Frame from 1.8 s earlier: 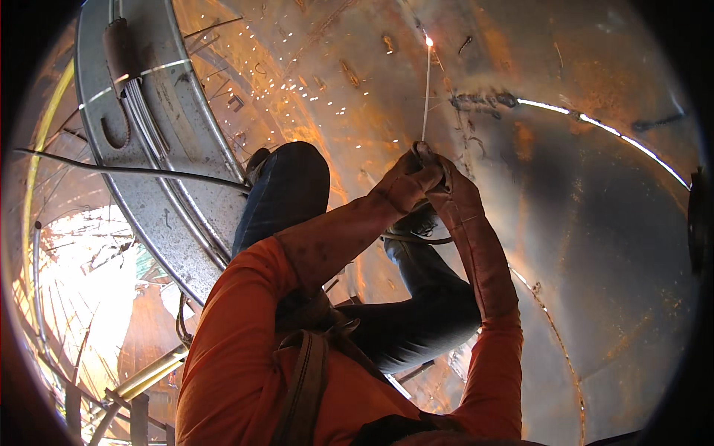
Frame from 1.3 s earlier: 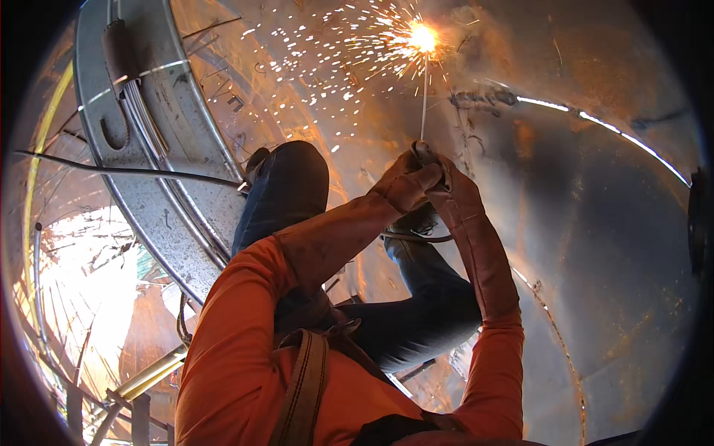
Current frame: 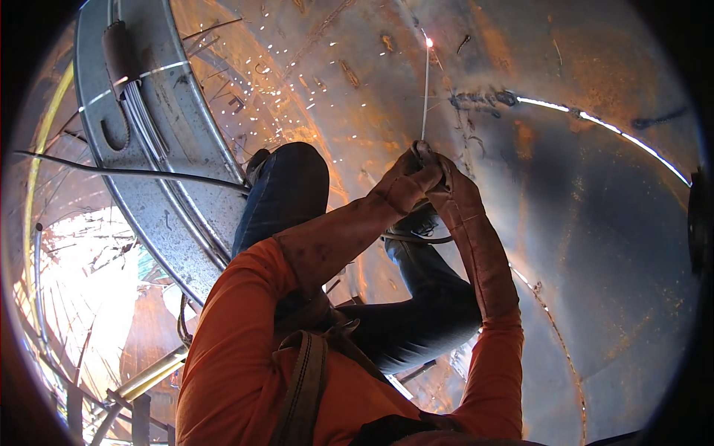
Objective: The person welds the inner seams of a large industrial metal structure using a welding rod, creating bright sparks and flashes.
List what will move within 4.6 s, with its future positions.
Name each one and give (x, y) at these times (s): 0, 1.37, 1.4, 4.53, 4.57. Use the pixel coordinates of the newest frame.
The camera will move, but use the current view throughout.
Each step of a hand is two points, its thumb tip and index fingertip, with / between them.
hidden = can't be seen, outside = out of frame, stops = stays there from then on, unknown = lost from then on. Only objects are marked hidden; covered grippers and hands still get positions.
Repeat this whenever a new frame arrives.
electrode holder with welding rod: (423, 153) (418, 144) (418, 143) (420, 134) (420, 134)
right hand: (434, 150)/(419, 145) (433, 141)/(418, 141) (433, 139)/(418, 141) (435, 133)/(421, 133) (436, 131)/(422, 132)

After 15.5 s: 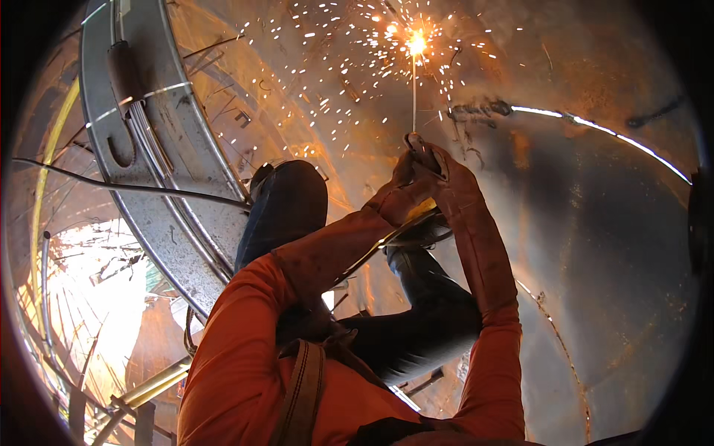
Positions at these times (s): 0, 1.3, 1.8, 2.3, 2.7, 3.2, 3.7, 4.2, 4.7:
left hand: (427, 166)/(433, 161) (429, 169)/(428, 161) (431, 171)/(427, 146) (427, 164)/(436, 161) (431, 178)/(430, 153) (428, 175)/(432, 161) (440, 180)/(438, 153) (430, 168)/(434, 156) (430, 172)/(438, 154)

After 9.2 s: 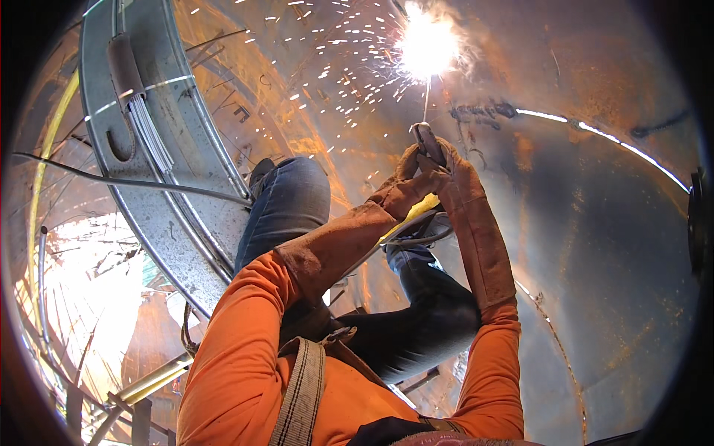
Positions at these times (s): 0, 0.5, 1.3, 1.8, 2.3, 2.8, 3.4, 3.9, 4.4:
electrode holder with welding rod: (426, 139) (426, 140) (425, 140) (427, 138) (426, 139) (427, 139) (419, 142) (393, 155) (383, 134)
left hand: (444, 176)/(444, 155) (431, 167)/(439, 155) (436, 155)/(442, 154) (443, 175)/(445, 154) (437, 174)/(439, 163) (442, 176)/(445, 159) (433, 170)/(440, 152) (414, 164)/(416, 167) (400, 141)/(396, 142)
right hand: (443, 142)/(426, 135) (439, 142)/(425, 135) (440, 143)/(426, 134) (435, 148)/(424, 135) (439, 139)/(424, 131) (443, 142)/(428, 138) (437, 141)/(421, 138) (403, 147)/(386, 146) (398, 140)/(388, 140)

